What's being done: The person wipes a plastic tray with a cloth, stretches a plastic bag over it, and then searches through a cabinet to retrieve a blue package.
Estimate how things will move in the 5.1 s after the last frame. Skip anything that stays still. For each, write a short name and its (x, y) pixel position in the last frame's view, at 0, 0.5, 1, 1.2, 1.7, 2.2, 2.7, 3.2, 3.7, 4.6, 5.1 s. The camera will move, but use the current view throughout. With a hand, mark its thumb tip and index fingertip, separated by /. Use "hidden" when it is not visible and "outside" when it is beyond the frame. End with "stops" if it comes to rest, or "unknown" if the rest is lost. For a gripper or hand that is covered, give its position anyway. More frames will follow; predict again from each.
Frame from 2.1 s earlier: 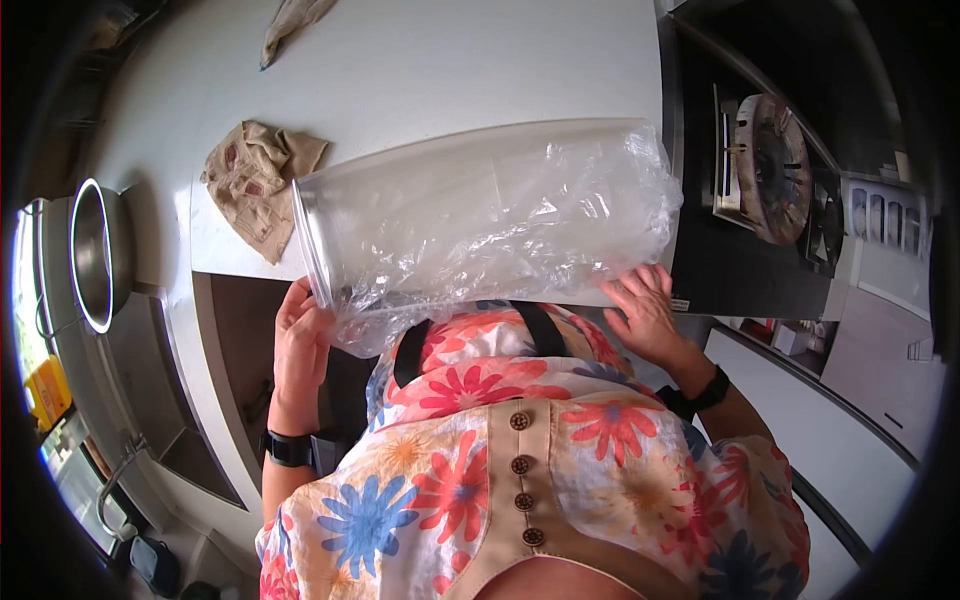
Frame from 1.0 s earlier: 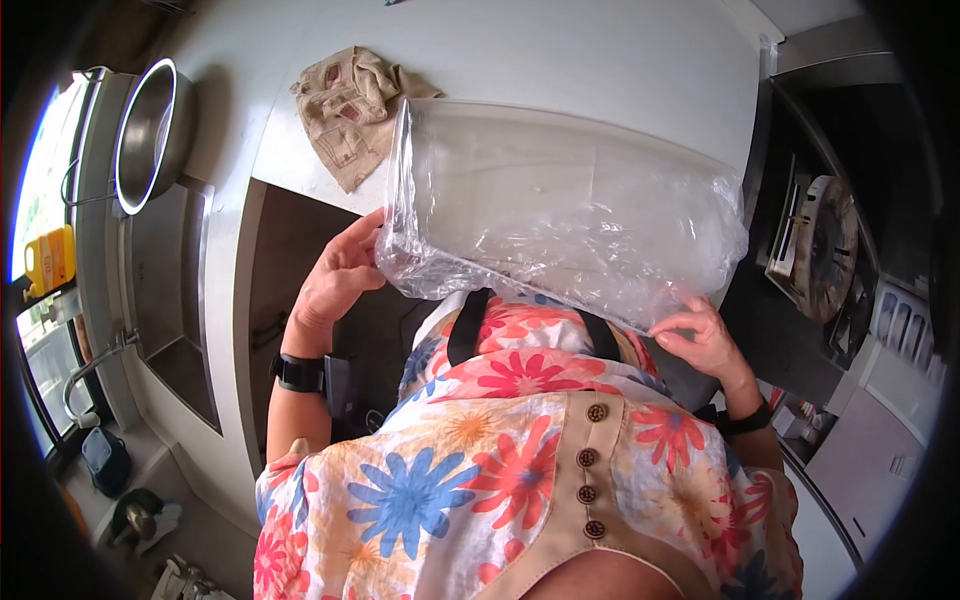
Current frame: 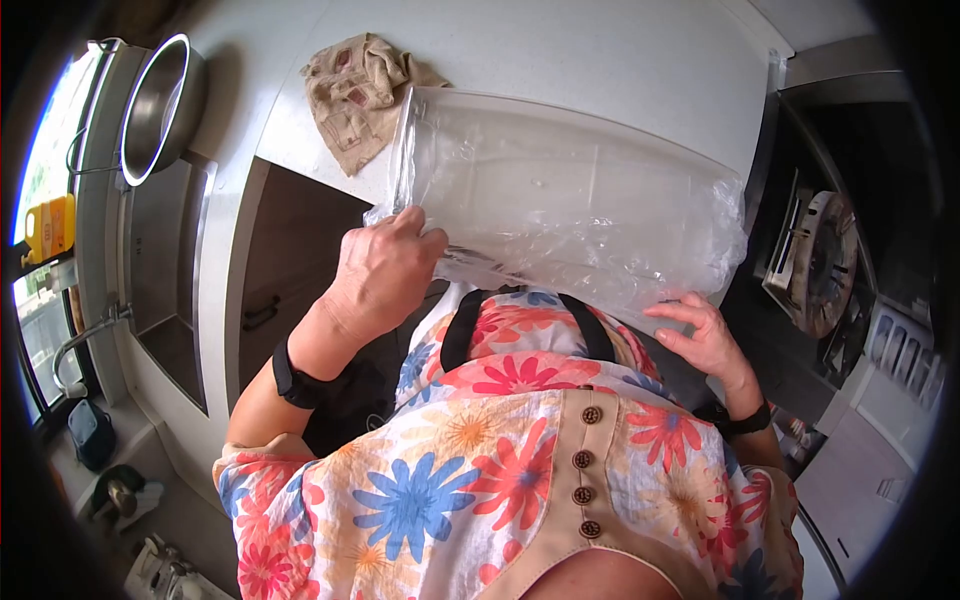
clear plastic tray: (570, 198) (556, 188) (565, 191) (594, 194) (620, 198) (671, 190) (671, 183) (650, 169) (623, 158) (603, 157) (608, 154)
clear plastic bag: (570, 210) (552, 202) (560, 202) (590, 209) (620, 211) (676, 215) (670, 205) (647, 181) (619, 168) (599, 167) (607, 161)
left hand: (425, 256)/(424, 252) (376, 261)/(380, 252) (386, 269)/(390, 254) (382, 233)/(385, 223) (411, 222)/(417, 214) (393, 225)/(408, 214) (392, 226)/(404, 212) (418, 186)/(429, 174) (426, 180)/(424, 158) (526, 162)/(535, 108) (542, 184)/(558, 141)
right hand: (662, 339)/(651, 313) (662, 327)/(655, 303) (672, 316)/(669, 293) (698, 313)/(691, 302) (730, 278)/(716, 274) (790, 276)/(779, 270) (783, 261)/(774, 239) (746, 241)/(750, 217) (691, 215)/(693, 208) (667, 227)/(672, 173) (679, 216)/(679, 170)

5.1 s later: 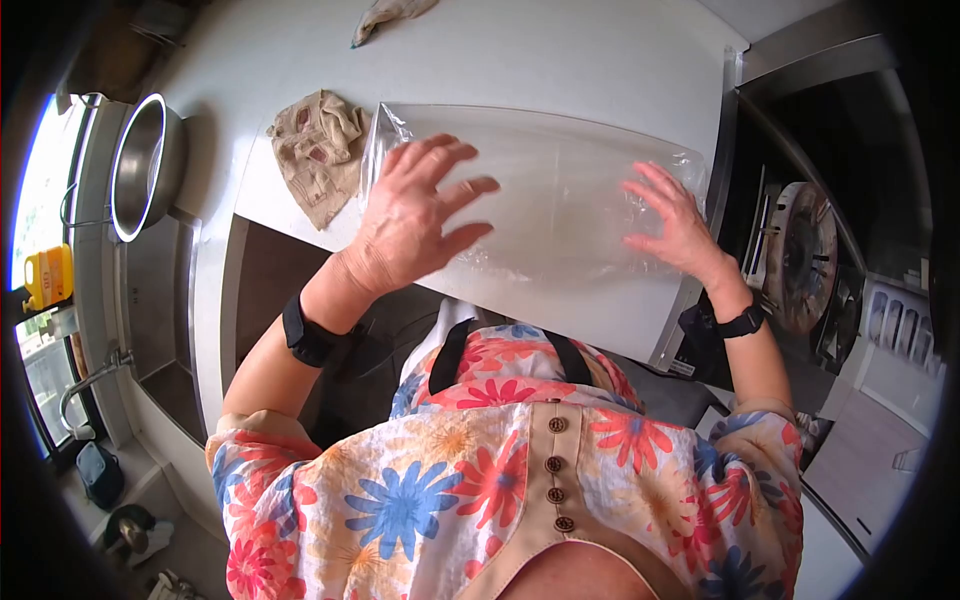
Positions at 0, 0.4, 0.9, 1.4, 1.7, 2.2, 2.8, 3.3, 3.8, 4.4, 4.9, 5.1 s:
clear plastic tray: (540, 190) (537, 193) (571, 190) (596, 189) (597, 182) (594, 185) (589, 195) (609, 209) (621, 253) (714, 264) (733, 291) (714, 307)
clear plastic bag: (540, 198) (537, 200) (574, 194) (600, 192) (603, 186) (598, 192) (594, 198) (605, 216) (616, 264) (711, 268) (730, 293) (712, 307)
left hand: (480, 228)/(489, 186) (488, 252)/(496, 218) (509, 240)/(505, 235) (521, 202)/(516, 195) (524, 193)/(519, 185) (516, 234)/(512, 227) (501, 257)/(508, 251) (490, 310)/(511, 267) (608, 132)/(607, 135) (759, 220)/(735, 224) (773, 248)/(755, 250) (750, 254)/(733, 264)
right hand: (634, 235)/(628, 190) (669, 211)/(672, 187) (605, 297)/(588, 289) (613, 239)/(592, 243) (609, 222)/(595, 225) (677, 245)/(670, 232) (719, 234)/(697, 227) (719, 283)/(711, 247) (733, 336)/(738, 289) (731, 342)/(740, 278) (730, 358)/(737, 289) (717, 357)/(726, 291)

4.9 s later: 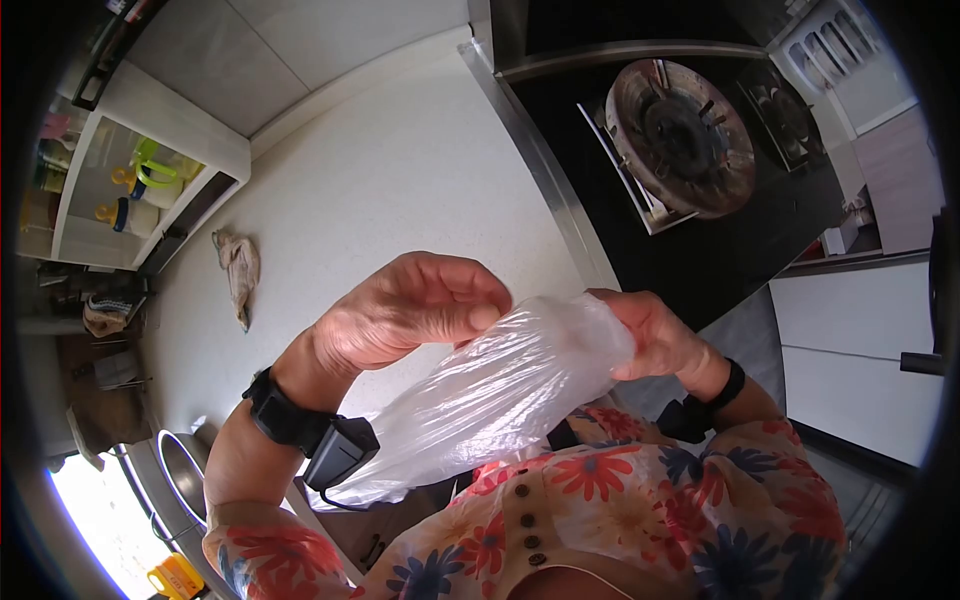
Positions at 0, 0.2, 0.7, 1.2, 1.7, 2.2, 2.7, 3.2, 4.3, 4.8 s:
clear plastic tray: (487, 390) (496, 404) (480, 375) (452, 326) (460, 287) (450, 298) (439, 320) (407, 353) (371, 394) (360, 402)
clear plastic bag: (487, 393) (496, 404) (483, 379) (460, 333) (465, 294) (456, 304) (442, 326) (413, 358) (376, 400) (362, 406)
left hand: (489, 325)/(511, 309) (487, 339)/(508, 335) (455, 291)/(464, 268) (528, 312)/(547, 256) unknown
right hand: (611, 378)/(565, 319) (603, 382)/(561, 327) (581, 334)/(548, 286) (563, 235)/(554, 221) (566, 226)/(558, 208) (508, 230)/(508, 197) (507, 252)/(496, 205) (451, 357)/(422, 344) (349, 398)/(353, 391) (342, 398)/(354, 390)

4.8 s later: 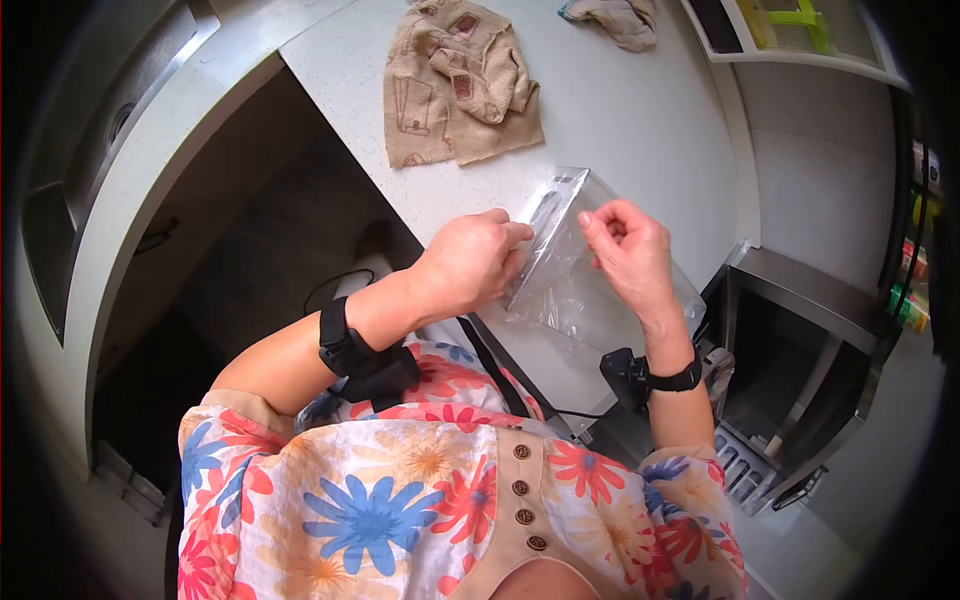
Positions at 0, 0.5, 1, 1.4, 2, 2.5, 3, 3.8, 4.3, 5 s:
clear plastic tray: (603, 273) (601, 271) (621, 256) (641, 237) (652, 211) (637, 250) (629, 273) (658, 307) (631, 289) (632, 290)
clear plastic bag: (597, 276) (594, 274) (605, 263) (636, 253) (647, 218) (636, 254) (626, 277) (656, 309) (629, 292) (630, 295)
left hand: (513, 252)/(526, 237) (511, 250)/(527, 230) (524, 215)/(521, 224) (603, 235)/(590, 252) (626, 207)/(629, 207) (549, 180)/(560, 155) (581, 267)/(618, 242) (626, 319)/(659, 311) (615, 296)/(646, 280) (618, 294)/(652, 274)
right hand: (573, 225)/(584, 241) (524, 324)/(545, 308) (589, 321)/(595, 316) (646, 312)/(660, 308) (652, 286)/(664, 281) (542, 266)/(553, 258) (631, 332)/(662, 299) (665, 346)/(683, 329) (639, 324)/(662, 296) (655, 318)/(680, 302)

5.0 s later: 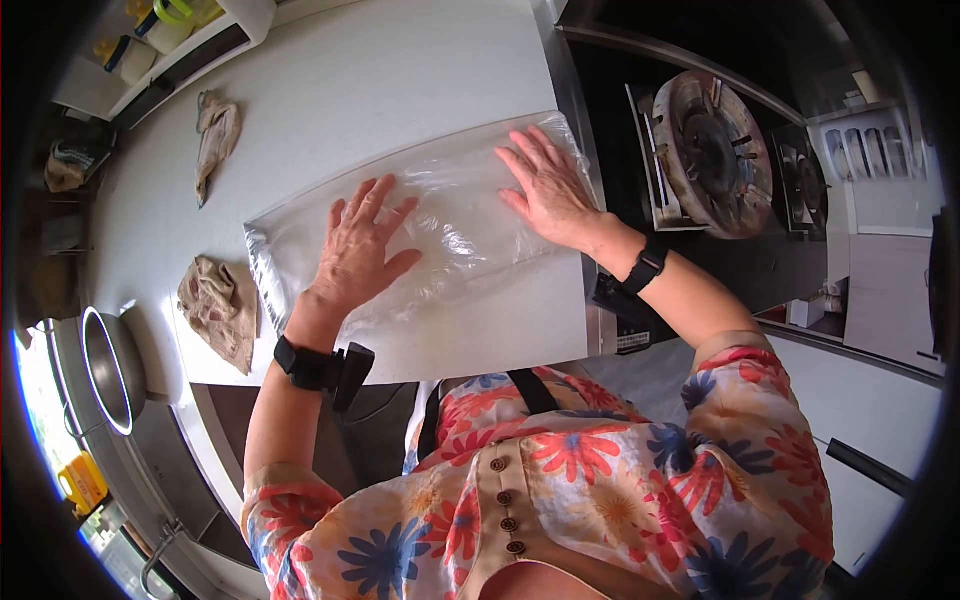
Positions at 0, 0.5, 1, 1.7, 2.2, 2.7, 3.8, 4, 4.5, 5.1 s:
clear plastic tray: (427, 225) (421, 221) (412, 236) (423, 226) (457, 208) (457, 208) (457, 208) (457, 208) hidden hidden
clear plastic bag: (430, 231) (422, 227) (413, 241) (426, 234) (467, 213) (467, 213) (467, 213) (467, 213) hidden hidden
left hand: (408, 254)/(410, 200) (443, 263)/(458, 222) (446, 259)/(454, 224) (371, 266)/(368, 223) (352, 258)/(349, 223) (505, 347)/(514, 322) (779, 349)/(784, 345) (793, 342)/(798, 337) (783, 343)/(785, 337) (762, 323)/(762, 317)
right hand: (505, 193)/(504, 148) (507, 192)/(505, 150) (517, 179)/(508, 152) (515, 196)/(504, 184) (586, 304)/(578, 280) (661, 432)/(656, 417) (774, 424)/(772, 416) (786, 409)/(784, 403) (805, 362)/(802, 357) (796, 293)/(792, 290)

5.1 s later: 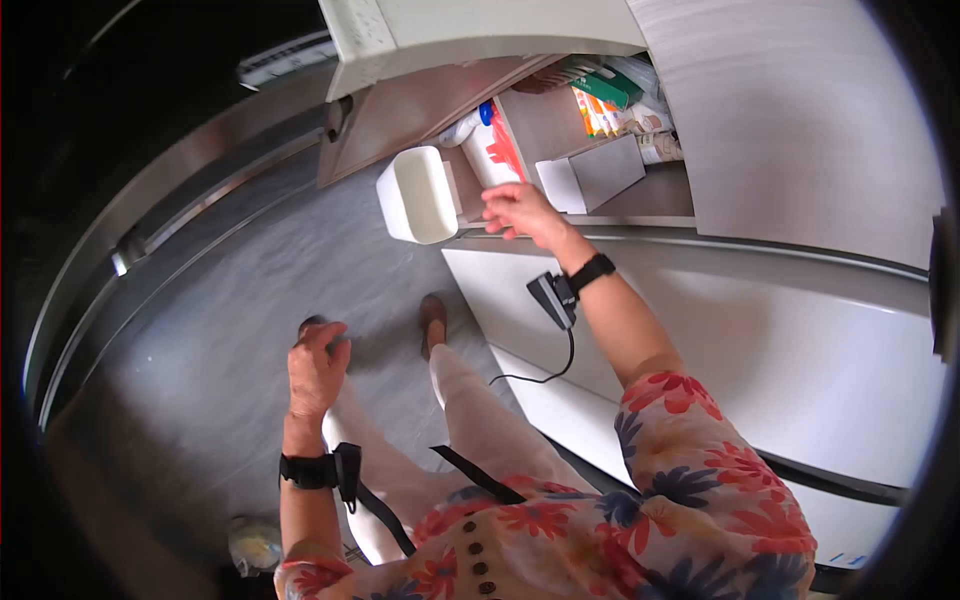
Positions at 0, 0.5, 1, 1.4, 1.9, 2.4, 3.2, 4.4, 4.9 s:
blue plastic package: hidden (664, 91) (664, 91) (664, 91) (664, 91) (655, 43) (658, 53) (590, 108) (444, 335)
left hand: (344, 345)/(340, 328) (443, 302)/(441, 291) (440, 310)/(438, 301) (440, 308)/(438, 300) (438, 296)/(436, 288) (441, 291)/(437, 284) (442, 294)/(439, 287) (415, 315)/(416, 310) (406, 324)/(432, 334)
right hand: (488, 204)/(481, 200) (547, 132)/(542, 125) (620, 115)/(631, 105) (637, 85)/(642, 65) (629, 88)/(645, 79) (662, 63)/(662, 49) (677, 63)/(678, 59) (573, 147)/(572, 150) (504, 338)/(498, 332)

